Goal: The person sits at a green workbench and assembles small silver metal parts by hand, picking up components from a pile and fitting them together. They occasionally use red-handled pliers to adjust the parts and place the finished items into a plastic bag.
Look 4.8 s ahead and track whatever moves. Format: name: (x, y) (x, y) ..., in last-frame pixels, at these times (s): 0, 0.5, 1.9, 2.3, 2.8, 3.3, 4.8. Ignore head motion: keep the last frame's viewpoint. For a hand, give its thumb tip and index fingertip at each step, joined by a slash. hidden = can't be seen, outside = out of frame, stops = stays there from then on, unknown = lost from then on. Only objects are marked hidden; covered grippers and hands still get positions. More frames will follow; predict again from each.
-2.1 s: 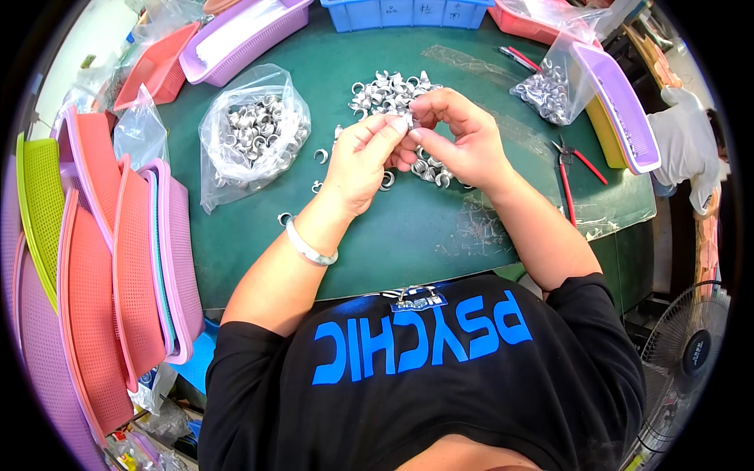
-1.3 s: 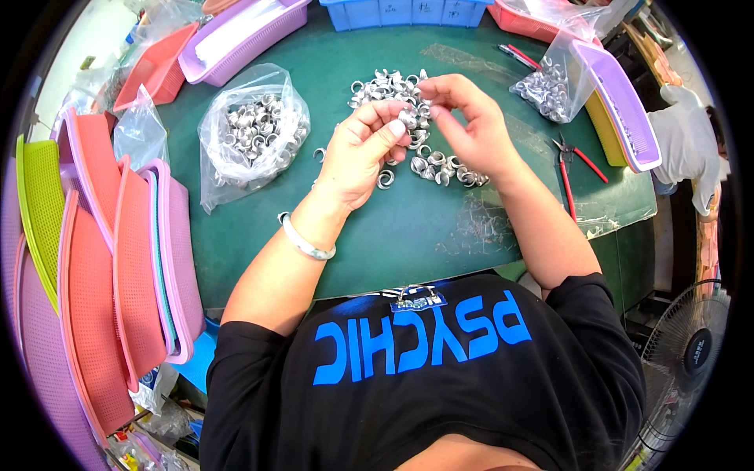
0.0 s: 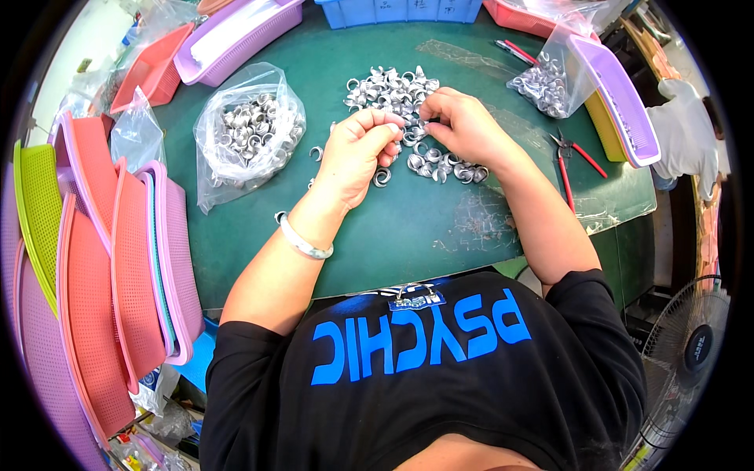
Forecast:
silver metal ring: (423, 115) (423, 108) (410, 117) (410, 116) (406, 118) (380, 143) hidden
silver metal ring: hidden hidden hidden hidden hidden (438, 102) (409, 125)
left hand: (395, 127)/(401, 124) (401, 131)/(409, 128) (409, 133)/(407, 133) (404, 129)/(407, 125) (408, 133)/(404, 111) (385, 123)/(395, 113) (399, 124)/(407, 132)
right hand: (431, 125)/(428, 116) (432, 108)/(426, 101) (418, 123)/(410, 100) (419, 125)/(411, 96) (431, 108)/(420, 82) (439, 115)/(437, 97) (413, 135)/(413, 102)

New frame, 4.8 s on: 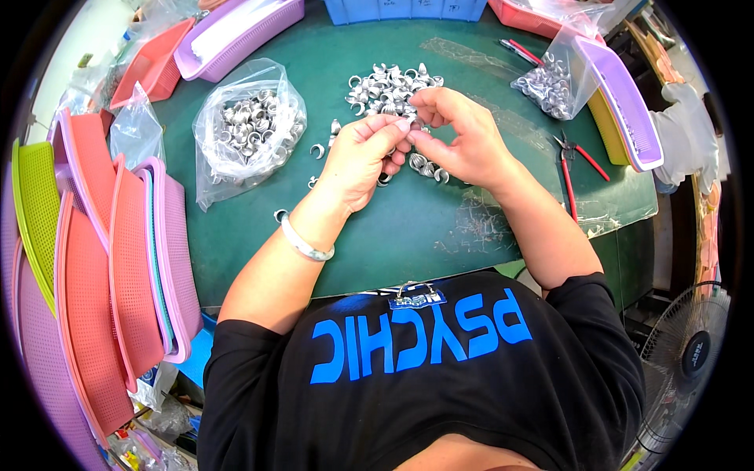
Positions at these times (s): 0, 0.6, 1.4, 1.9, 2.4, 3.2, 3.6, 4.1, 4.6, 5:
silver metal ring: hidden hidden (489, 162) (489, 162) (486, 135) (397, 117) (404, 122) stops
left hand: (402, 123)/(410, 131) (392, 116)/(404, 120) (240, 106)/(247, 99) (276, 86)/(271, 82) (385, 125)/(387, 112) (394, 118)/(406, 117) (401, 121)/(407, 121) (394, 122)/(410, 134) (399, 122)/(412, 118) (407, 132)/(413, 112)
right hand: (416, 135)/(417, 100) (429, 117)/(433, 87) (582, 35)/(583, 19) (507, 158)/(493, 136) (493, 148)/(493, 133) (409, 132)/(404, 111) (410, 134)/(406, 113) (417, 135)/(414, 99) (422, 130)/(416, 89) (448, 99)/(436, 81)

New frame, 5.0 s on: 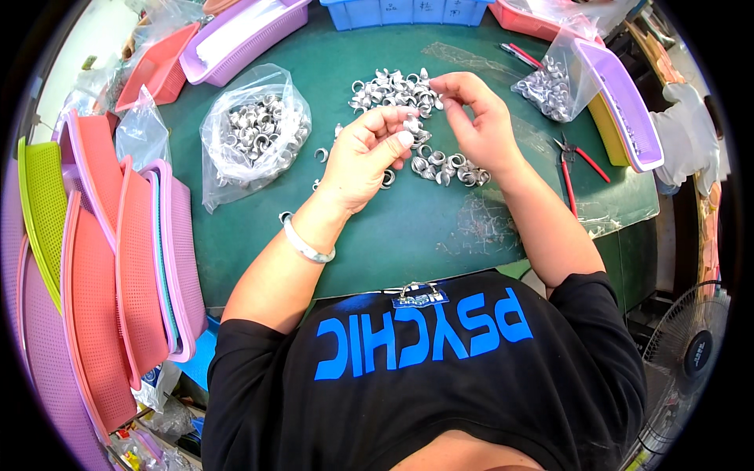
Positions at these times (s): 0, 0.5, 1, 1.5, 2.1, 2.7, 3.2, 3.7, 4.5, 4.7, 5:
silver metal ring: (411, 125) (401, 129) (390, 134) (380, 139) hidden hidden hidden hidden hidden hidden hidden
silver metal ring: hidden (425, 111) (428, 110) (412, 120) (417, 122) stops
left hand: (408, 135)/(414, 116) (394, 133)/(402, 120) (400, 133)/(408, 129) (410, 134)/(412, 126) (416, 137)/(418, 131) stops
right hand: (449, 103)/(437, 85) (438, 119)/(428, 103) (436, 118)/(437, 104) (420, 134)/(416, 115) (424, 134)/(421, 116) (422, 138)/(421, 118) stops

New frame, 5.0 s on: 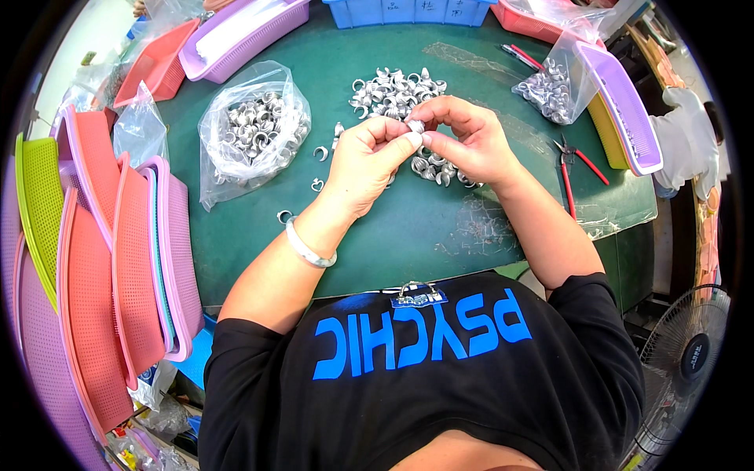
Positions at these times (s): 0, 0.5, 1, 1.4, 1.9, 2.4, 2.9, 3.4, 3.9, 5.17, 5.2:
silver metal ring: (416, 126) (416, 127) (415, 129) (438, 97) hidden hidden hidden hidden hidden hidden hidden
silver metal ring: hidden hidden hidden hidden (486, 161) (486, 161) (463, 134) (403, 127) stops
right hand: (426, 140)/(417, 121) (425, 138)/(417, 120) (425, 140)/(414, 113) (449, 109)/(443, 85) (639, 107)/(646, 95) (500, 163)/(490, 145) (464, 147)/(459, 126) (410, 141)/(399, 115) (422, 125)/(413, 105) (420, 137)/(413, 105) (421, 137)/(414, 104)

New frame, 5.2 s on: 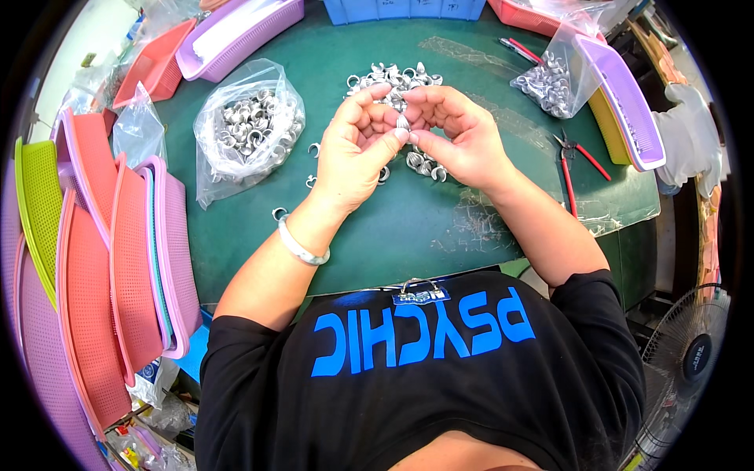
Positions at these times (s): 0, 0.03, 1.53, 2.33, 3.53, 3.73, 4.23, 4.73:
silver metal ring: (402, 122) (402, 122) (366, 145) hidden (368, 150) stops
left hand: (403, 133)/(391, 91) (404, 133)/(389, 88) (399, 136)/(401, 121) (395, 129)/(401, 127) (408, 137)/(406, 128) (409, 140)/(404, 119) stops
right hand: (414, 132)/(406, 100) (414, 132)/(407, 99) (416, 125)/(408, 115) (412, 135)/(406, 120) (413, 141)/(406, 120) (416, 138)/(406, 113) stops

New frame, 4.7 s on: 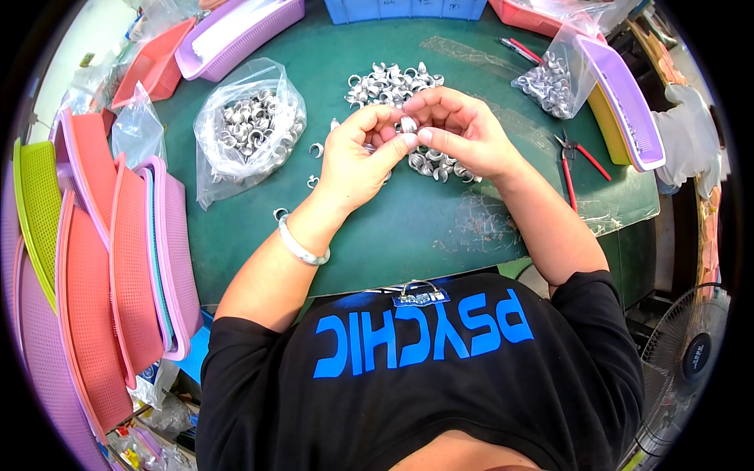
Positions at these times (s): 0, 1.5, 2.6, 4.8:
left hand: (411, 140)/(407, 120) (411, 139)/(411, 133) (282, 95)/(270, 93) (403, 130)/(410, 131)
right hand: (423, 135)/(407, 110) (419, 133)/(410, 122) (430, 119)/(411, 118) (413, 135)/(408, 142)

